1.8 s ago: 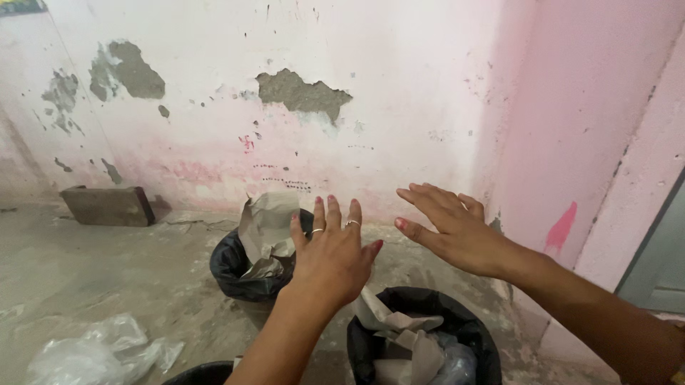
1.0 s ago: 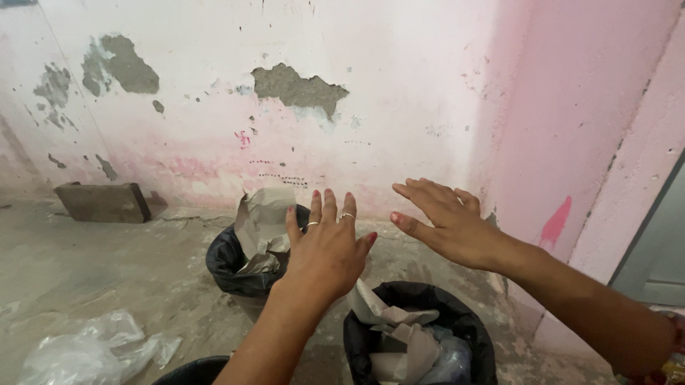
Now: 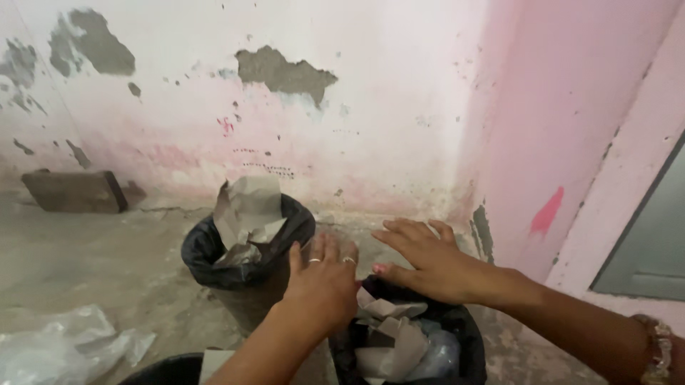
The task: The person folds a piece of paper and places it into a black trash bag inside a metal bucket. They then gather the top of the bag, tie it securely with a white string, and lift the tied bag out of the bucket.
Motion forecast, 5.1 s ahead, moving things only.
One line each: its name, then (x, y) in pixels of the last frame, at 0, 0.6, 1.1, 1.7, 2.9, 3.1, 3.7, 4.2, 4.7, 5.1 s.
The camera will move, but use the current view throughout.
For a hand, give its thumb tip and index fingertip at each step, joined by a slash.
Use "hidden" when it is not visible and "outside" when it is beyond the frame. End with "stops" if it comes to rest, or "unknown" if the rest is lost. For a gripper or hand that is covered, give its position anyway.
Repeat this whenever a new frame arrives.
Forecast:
lined paper sheet: (401, 346) (401, 346) (410, 350) (408, 310) (409, 300) (409, 306) (383, 305) (386, 295) (394, 306) (403, 319)
left hand: (358, 285)/(350, 244) (370, 331)/(354, 288) (410, 372)/(393, 334) (374, 315)/(375, 311) (379, 309)/(375, 304) (374, 310)/(369, 302) (351, 305)/(339, 295) (358, 330)/(328, 293) (359, 339)/(340, 300) (365, 311)/(352, 294)
right hand: (380, 271)/(377, 234) (390, 312)/(381, 282) (417, 351)/(418, 347) (420, 261)/(419, 262) (427, 268)/(433, 257) (429, 269)/(439, 249) (410, 304)/(407, 268) (418, 319)/(415, 258) (425, 310)/(419, 261) (431, 292)/(434, 270)

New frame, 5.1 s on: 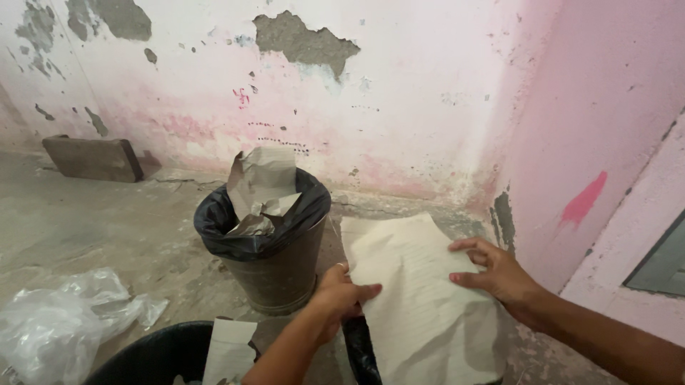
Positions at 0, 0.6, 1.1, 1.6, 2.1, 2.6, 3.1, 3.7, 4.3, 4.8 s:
lined paper sheet: (420, 297) (427, 294) (427, 312) (413, 309) (412, 288) (400, 279) (406, 278) (417, 238) (433, 257) (446, 253)
left hand: (380, 289)/(366, 273) (373, 296)/(365, 276) (346, 253)/(367, 267) (376, 272)/(368, 262) (394, 240)/(414, 260) (392, 235)/(411, 246) (386, 217)/(414, 231) (400, 206)/(421, 213) (413, 213)/(388, 229) (425, 209)/(445, 241)
right hand: (448, 274)/(452, 252) (447, 260)/(459, 226) (461, 256)/(443, 256) (443, 267)/(451, 230) (418, 276)/(412, 266) (393, 291)/(396, 243) (399, 275)/(387, 231) (429, 217)/(408, 198) (434, 220)/(415, 223) (440, 214)/(428, 237)

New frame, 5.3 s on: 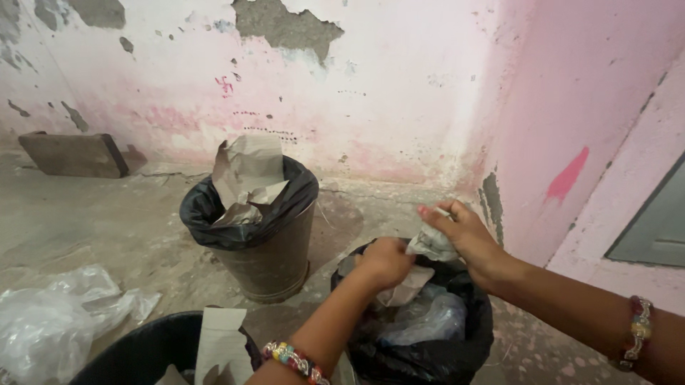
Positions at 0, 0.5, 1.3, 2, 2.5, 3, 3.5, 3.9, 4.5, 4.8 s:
lined paper sheet: (435, 238) (441, 247) (410, 273) stops
torn lined paper sheet: (406, 284) (411, 280) (400, 229) (405, 232) (429, 221) (409, 232) (403, 226) (377, 241) (408, 222) (424, 223)
left hand: (418, 258)/(409, 258) (384, 312)/(379, 290) (376, 238)/(389, 211) (361, 226)/(379, 218) (415, 220)/(421, 214) (377, 216)/(373, 221) (352, 247)/(344, 235) (344, 220)/(354, 212) (399, 218)/(409, 226) (396, 210)/(380, 212)
right hand: (424, 211)/(427, 211) (428, 237)/(436, 224) (426, 270)/(436, 240) (430, 210)/(430, 219) (441, 197)/(429, 198) (447, 191)/(447, 193) (455, 198)/(445, 191) (431, 274)/(420, 270) (422, 223)/(429, 196) (436, 213)/(431, 213)

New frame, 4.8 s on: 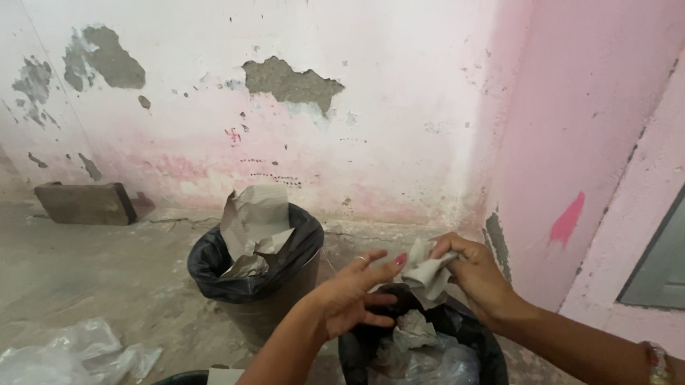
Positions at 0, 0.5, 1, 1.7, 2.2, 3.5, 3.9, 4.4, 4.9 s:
torn lined paper sheet: (426, 272) (397, 276) (378, 252) (410, 259) (424, 263) hidden hidden hidden hidden
clear plastic packaging with blue label: (447, 364) (447, 364) (447, 364) (447, 364) (447, 364) outside (432, 367) (429, 365) (429, 382)
left hand: (398, 260)/(382, 258) (393, 227)/(417, 253) (347, 223)/(392, 240) (380, 234)/(392, 260) (377, 240)/(396, 264) (389, 355)/(363, 311) outside/(362, 322) outside/(363, 331) (377, 355)/(360, 317)
right hand: (437, 260)/(433, 260) (400, 267)/(390, 263) (387, 259)/(367, 248) (395, 240)/(406, 259) (397, 251)/(403, 272) outside/(417, 383) (421, 338)/(425, 334) (420, 337)/(426, 334) (416, 366)/(416, 365)

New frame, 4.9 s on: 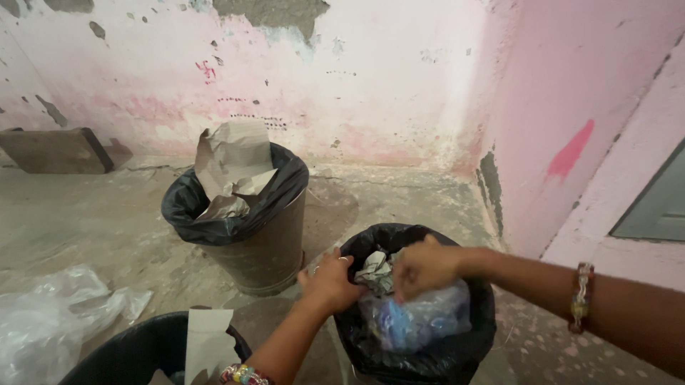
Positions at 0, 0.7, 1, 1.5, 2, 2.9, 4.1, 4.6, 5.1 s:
left hand: (367, 293)/(350, 258) (378, 339)/(340, 256) (379, 334)/(339, 253) (380, 335)/(338, 253) (385, 334)/(339, 251) (386, 333)/(340, 252) (323, 261)/(340, 283) (334, 297)/(339, 304) (323, 262)/(321, 271)
right hand: (406, 301)/(406, 301) (372, 294)/(373, 290) (422, 281)/(419, 281) (416, 287)/(416, 282) (394, 304)/(395, 304) (390, 282)/(372, 282) (428, 220)/(429, 219) (447, 232)/(440, 253) (455, 237)/(451, 240)

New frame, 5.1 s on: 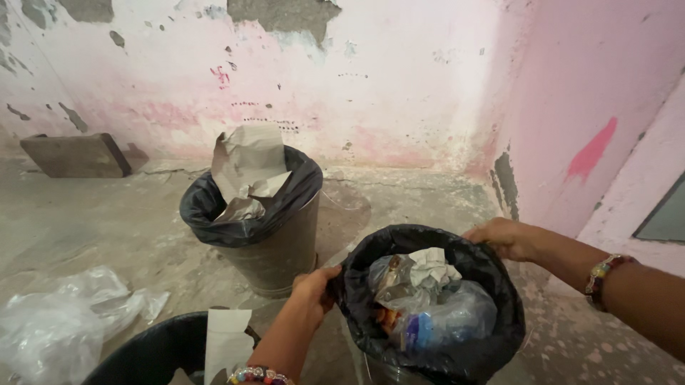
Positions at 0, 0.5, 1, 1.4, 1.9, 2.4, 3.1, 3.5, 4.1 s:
left hand: (336, 266)/(334, 275) (332, 251)/(334, 253) (330, 242)/(333, 244) (328, 238)/(331, 240) (382, 238)/(374, 227) (354, 236)/(346, 232) (357, 239)/(346, 229) (386, 243)/(384, 225) (364, 242)/(361, 235)
right hand: (468, 241)/(464, 245) (418, 226)/(416, 221) (372, 233)/(368, 228) (381, 219)/(379, 213) (376, 233)/(373, 228) (421, 232)/(425, 228) (406, 226)/(402, 223) (387, 236)/(377, 227) (426, 245)/(424, 236)

